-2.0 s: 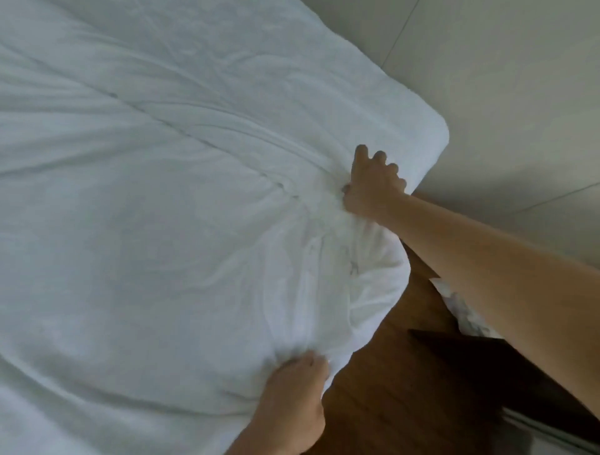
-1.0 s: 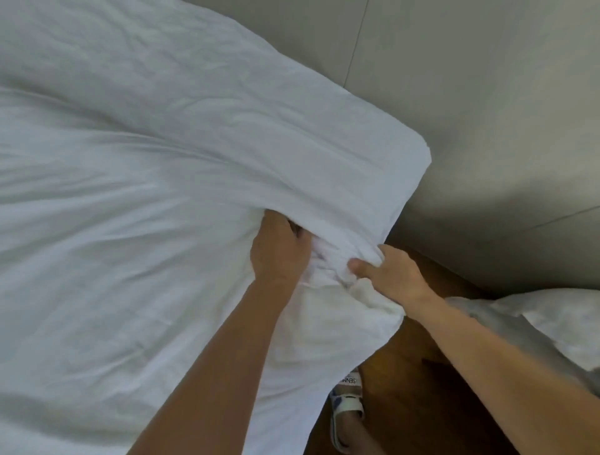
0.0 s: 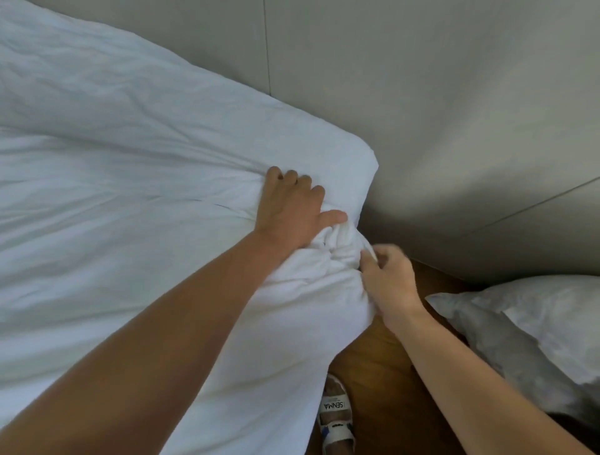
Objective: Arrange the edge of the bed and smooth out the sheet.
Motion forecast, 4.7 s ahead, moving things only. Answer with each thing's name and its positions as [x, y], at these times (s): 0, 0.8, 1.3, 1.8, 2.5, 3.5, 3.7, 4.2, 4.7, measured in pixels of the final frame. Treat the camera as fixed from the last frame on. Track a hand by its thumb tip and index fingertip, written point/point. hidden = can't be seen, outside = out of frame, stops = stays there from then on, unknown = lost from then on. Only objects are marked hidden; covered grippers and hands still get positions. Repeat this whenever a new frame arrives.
white duvet with cover: [159, 263] [160, 295] [158, 285] [176, 271] [171, 256] [234, 256] [212, 238] [187, 266] [152, 265]
left hand: [338, 212]/[302, 204] [321, 374]/[326, 384] [321, 336]/[333, 303] [334, 292]/[283, 259] [326, 227]/[310, 167] [340, 172]/[330, 132] [405, 244]/[364, 204] [371, 313]/[388, 295] [113, 166]/[97, 180]
right hand: [362, 246]/[363, 249] [315, 195]/[318, 212] [339, 224]/[351, 228] [363, 206]/[348, 209] [336, 254]/[328, 221] [395, 220]/[365, 213] [420, 210]/[368, 205] [388, 157]/[348, 188] [266, 199]/[281, 182]

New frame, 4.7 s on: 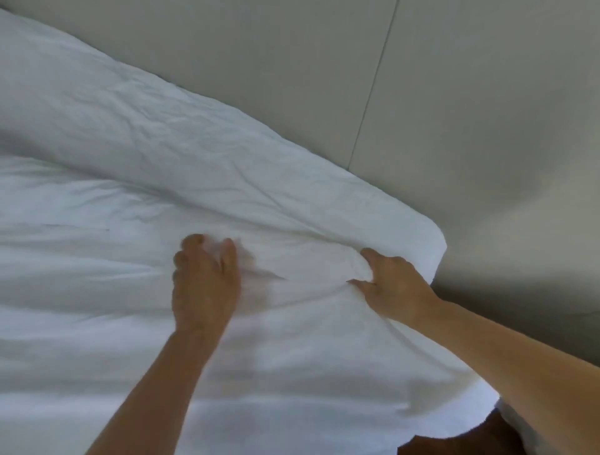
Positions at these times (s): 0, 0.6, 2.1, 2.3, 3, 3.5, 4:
white duvet with cover: [244, 328] [257, 259] [334, 292] [304, 297] [289, 265] [189, 207] outside
left hand: [231, 239]/[210, 244] [225, 155]/[194, 168] [411, 270]/[393, 231] [365, 276]/[374, 232] [317, 219]/[292, 199] [334, 185]/[294, 130] [43, 208]/outside
right hand: [348, 275]/[360, 259] [361, 244]/[358, 221] [461, 292]/[442, 266] [419, 316]/[427, 292] [374, 272]/[402, 253] [380, 237]/[377, 184] [228, 202]/[226, 181]

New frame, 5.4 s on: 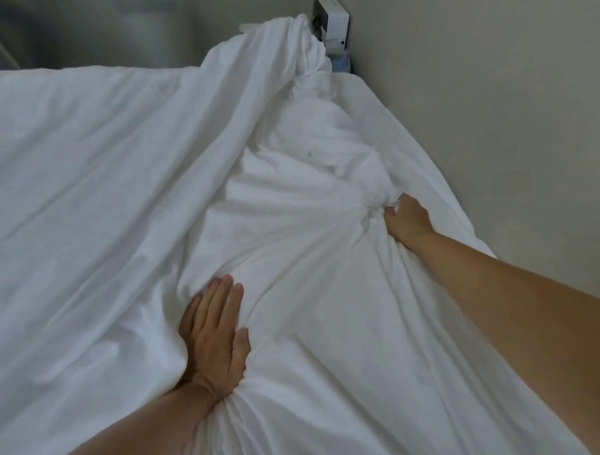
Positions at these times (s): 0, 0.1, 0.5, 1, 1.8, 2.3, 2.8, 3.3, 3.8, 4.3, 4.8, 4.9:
white duvet with cover: [234, 253] [228, 247] [239, 245] [274, 233] [297, 266] [334, 341] [330, 273] [354, 329] outside stops
left hand: [239, 322]/[235, 287] [239, 322]/[236, 287] [240, 320]/[234, 289] [241, 323]/[233, 288] [241, 323]/[233, 287] [400, 249]/[388, 212] [432, 316]/[428, 266] [439, 314]/[424, 268] outside unknown
right hand: [382, 211]/[386, 210] [373, 212]/[390, 194] [384, 192]/[383, 175] [421, 195]/[446, 206] [421, 334]/[443, 332] [515, 290]/[532, 290] [479, 317]/[517, 307] outside/[550, 441] outside unknown

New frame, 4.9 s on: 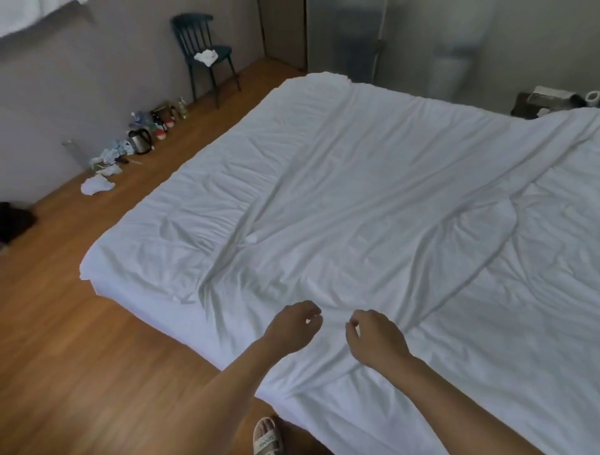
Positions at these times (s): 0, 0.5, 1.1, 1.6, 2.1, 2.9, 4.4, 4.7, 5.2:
white duvet with cover: [375, 225] [303, 212] [254, 210] [222, 210] [207, 209] [204, 230] [149, 212] [128, 200] [143, 211]
left hand: [319, 317]/[319, 315] [199, 278]/[202, 277] [195, 269]/[192, 269] [156, 264]/[159, 268] [138, 255]/[131, 256] [140, 254]/[146, 256] [99, 224]/[107, 228] [102, 204]/[107, 207] [71, 245]/[77, 251]
right hand: [350, 322]/[354, 334] [222, 279]/[222, 288] [196, 278]/[197, 282] [180, 287]/[186, 288] [184, 302]/[194, 298] [128, 314]/[138, 305] [72, 278]/[64, 286] [55, 276]/[57, 276] [34, 286]/[35, 290]

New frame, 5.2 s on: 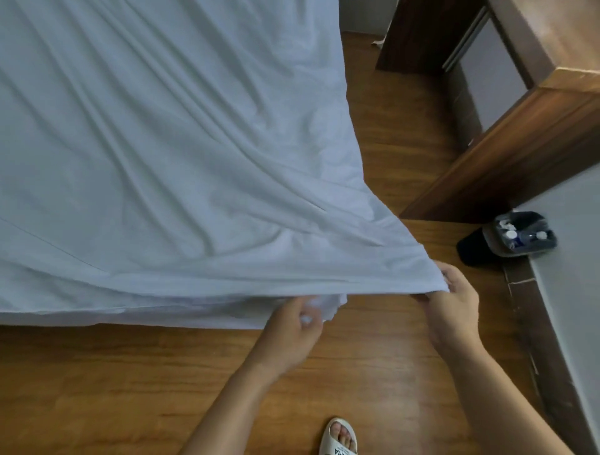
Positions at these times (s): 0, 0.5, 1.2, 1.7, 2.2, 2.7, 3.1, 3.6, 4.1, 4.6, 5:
white duvet with cover: [187, 159] [221, 138] [241, 146] [192, 90] [180, 64] [197, 103] [245, 54] [186, 98] [170, 99] [149, 97] [131, 113]
left hand: [322, 314]/[323, 296] [328, 202]/[335, 194] [322, 206]/[331, 181] [317, 187]/[293, 161] [242, 169]/[253, 166] [337, 289]/[341, 269] [275, 67]/[279, 92] [315, 209]/[319, 223] [317, 206]/[322, 165] [276, 270]/[283, 235] [199, 265]/[202, 262]
right hand: [418, 276]/[420, 263] [449, 205]/[439, 219] [459, 187]/[448, 202] [467, 147]/[461, 178] [454, 205]/[452, 188] [432, 206]/[433, 208] [375, 304]/[383, 313] [433, 276]/[394, 273] [464, 265]/[448, 270] [380, 279]/[369, 293] [344, 328]/[354, 287]

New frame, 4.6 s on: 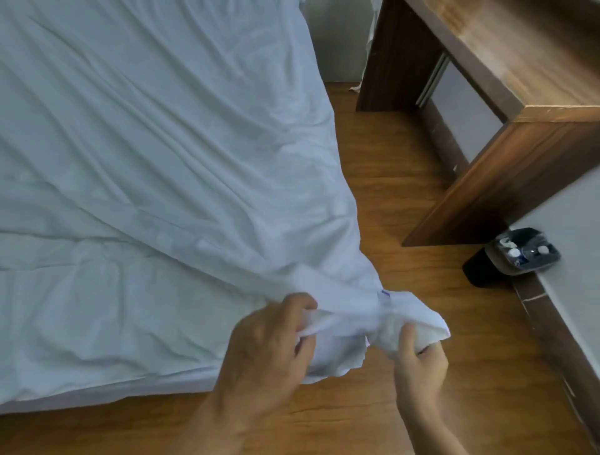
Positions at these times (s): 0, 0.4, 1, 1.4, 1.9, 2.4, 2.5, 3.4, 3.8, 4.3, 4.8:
white duvet with cover: [178, 178] [156, 190] [49, 166] outside outside outside outside outside outside outside outside
left hand: [311, 329]/[317, 294] [225, 327]/[230, 324] [71, 351]/[82, 325] outside outside outside outside outside outside outside outside
right hand: [409, 322]/[400, 338] [379, 376]/[382, 331] [166, 413]/[206, 393] [58, 237]/[74, 225] outside outside outside outside outside outside outside

